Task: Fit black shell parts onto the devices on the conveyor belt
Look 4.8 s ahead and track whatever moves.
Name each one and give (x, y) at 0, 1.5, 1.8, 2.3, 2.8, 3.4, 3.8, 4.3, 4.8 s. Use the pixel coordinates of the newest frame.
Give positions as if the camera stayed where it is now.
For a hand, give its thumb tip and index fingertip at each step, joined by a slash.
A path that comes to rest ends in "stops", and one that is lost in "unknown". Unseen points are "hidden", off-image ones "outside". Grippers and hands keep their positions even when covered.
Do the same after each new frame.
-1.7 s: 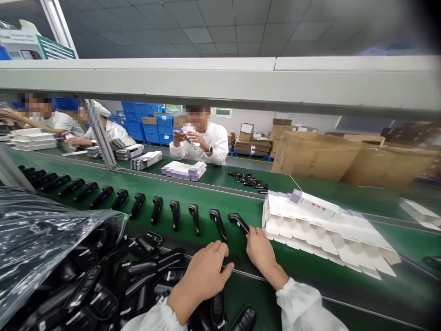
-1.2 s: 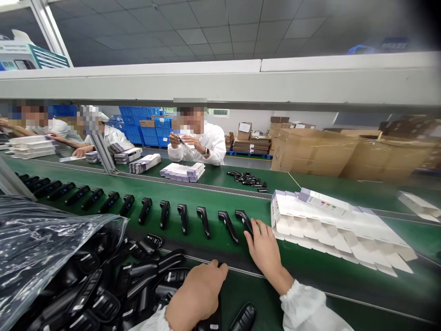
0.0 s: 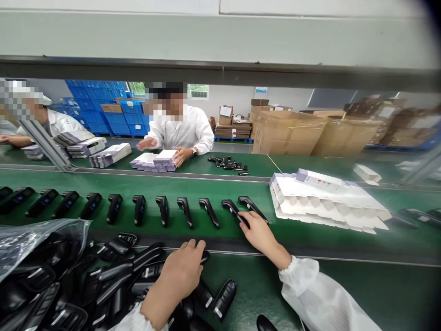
black shell part: (244, 221) (367, 230) stops
black shell part: (204, 257) (247, 217) (250, 214) (309, 220) stops
black shell part: (225, 299) (233, 297) (232, 262) (243, 218) (244, 210) (278, 214) stops
black shell part: (266, 325) (266, 325) (266, 325) (266, 325) (268, 304) (253, 263) (265, 272) (273, 262) (271, 219)
left hand: (194, 265)/(202, 251) (222, 290)/(230, 296) (223, 255)/(227, 257) outside/(258, 324) outside (240, 271)/(251, 253) (255, 265)/(259, 260) (264, 265)/(265, 261) (256, 279)/(272, 270)
right hand: (243, 221)/(238, 212) (248, 221)/(245, 211) (246, 216)/(245, 207) (241, 221)/(235, 215) (243, 210)/(244, 207) (259, 271)/(254, 262) (264, 257)/(260, 261) (273, 255)/(264, 251) (272, 222)/(268, 212)

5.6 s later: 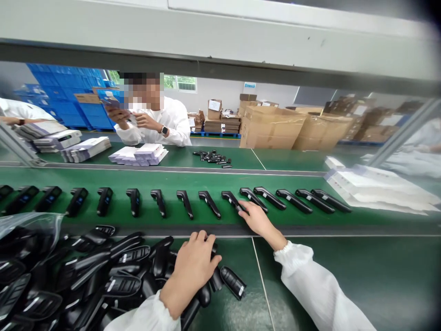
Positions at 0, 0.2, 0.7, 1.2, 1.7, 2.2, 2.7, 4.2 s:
black shell part: (212, 250) (213, 245) (216, 230) (239, 208) hidden hidden hidden hidden
black shell part: (234, 283) (234, 283) (234, 283) (237, 284) (216, 223) (233, 212) (236, 204) hidden
black shell part: (216, 279) (216, 279) (216, 279) (216, 279) (216, 279) (214, 265) (213, 249) hidden
left hand: (214, 253)/(215, 240) (211, 250)/(214, 246) (210, 231)/(223, 233) (228, 286)/(232, 284) (222, 230)/(219, 231) (218, 271)/(217, 260) (215, 267)/(227, 260) (203, 228)/(205, 230)
right hand: (240, 211)/(237, 202) (242, 209)/(241, 201) (224, 228)/(214, 223) (240, 210)/(236, 201) (228, 213)/(223, 208) (236, 214)/(230, 202) (237, 205)/(238, 197) (233, 206)/(232, 206)

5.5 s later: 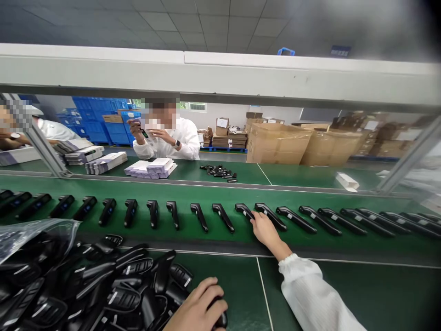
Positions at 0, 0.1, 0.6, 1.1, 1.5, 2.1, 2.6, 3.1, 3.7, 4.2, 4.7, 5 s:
black shell part: (220, 315) (225, 306) (233, 238) (247, 219) (258, 224) hidden hidden hidden hidden hidden hidden hidden
black shell part: hidden hidden hidden (192, 274) (208, 273) (246, 219) (264, 222) (275, 220) (279, 216) (288, 220) (303, 219) hidden
left hand: (220, 322)/(231, 307) (221, 312)/(233, 294) (206, 284)/(203, 257) (193, 266)/(196, 271) (212, 269)/(211, 283) (171, 264)/(176, 252) (182, 256)/(188, 254) (207, 251)/(208, 246) (272, 209)/(266, 206) (291, 223)/(289, 217) (289, 230)/(298, 212) (67, 317)/(71, 281)
right hand: (255, 220)/(253, 212) (252, 218)/(252, 211) (235, 241)/(229, 232) (248, 223)/(248, 215) (212, 279)/(206, 281) (250, 226)/(242, 218) (267, 230)/(266, 224) (282, 220)/(272, 215) (289, 220)/(283, 215) (296, 226)/(290, 218) (302, 224)/(304, 216) (217, 293)/(206, 277)

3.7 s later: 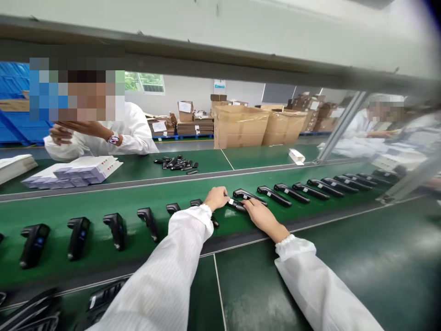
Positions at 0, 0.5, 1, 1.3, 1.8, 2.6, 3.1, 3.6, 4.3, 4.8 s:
black shell part: (238, 205) (246, 209) (258, 205) hidden hidden hidden hidden hidden hidden hidden
black shell part: hidden hidden hidden hidden (170, 296) (257, 203) hidden hidden hidden hidden
black shell part: hidden hidden hidden hidden outside (204, 272) (262, 214) (259, 204) hidden hidden
black shell part: hidden hidden hidden hidden hidden hidden hidden (232, 286) (256, 210) (266, 204)
black shell part: hidden hidden hidden hidden hidden hidden hidden hidden (186, 296) (220, 264)
left hand: (231, 199)/(226, 197) (248, 211)/(247, 205) (243, 222)/(251, 201) outside unknown
right hand: (247, 208)/(242, 204) (253, 213)/(248, 206) (257, 211)/(259, 202) (156, 328)/(143, 311) (172, 273)/(162, 270) (257, 206)/(258, 197) (256, 216)/(254, 212) (254, 204)/(256, 198) (256, 212)/(254, 207) (230, 260)/(221, 239)

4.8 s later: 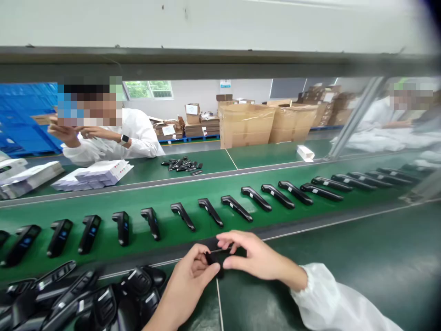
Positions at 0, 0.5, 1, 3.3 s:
black shell part: (217, 261) (252, 210) (262, 209) hidden
left hand: (218, 264)/(215, 260) (185, 285)/(189, 265) (182, 284)/(200, 263) (217, 248)/(211, 247)
right hand: (226, 258)/(218, 237) (257, 211)/(250, 211) (275, 218)/(262, 202) (275, 199)/(274, 193)

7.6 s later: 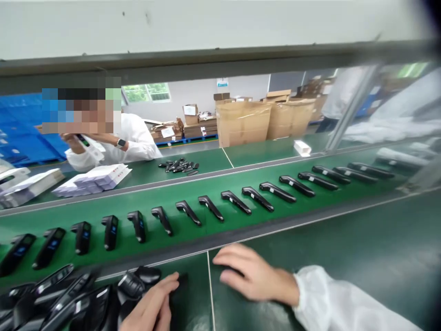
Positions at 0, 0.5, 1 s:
black shell part: (233, 270) (230, 257) (278, 194)
right hand: (223, 279)/(212, 263) (239, 248)/(233, 240) (279, 196)/(277, 190)

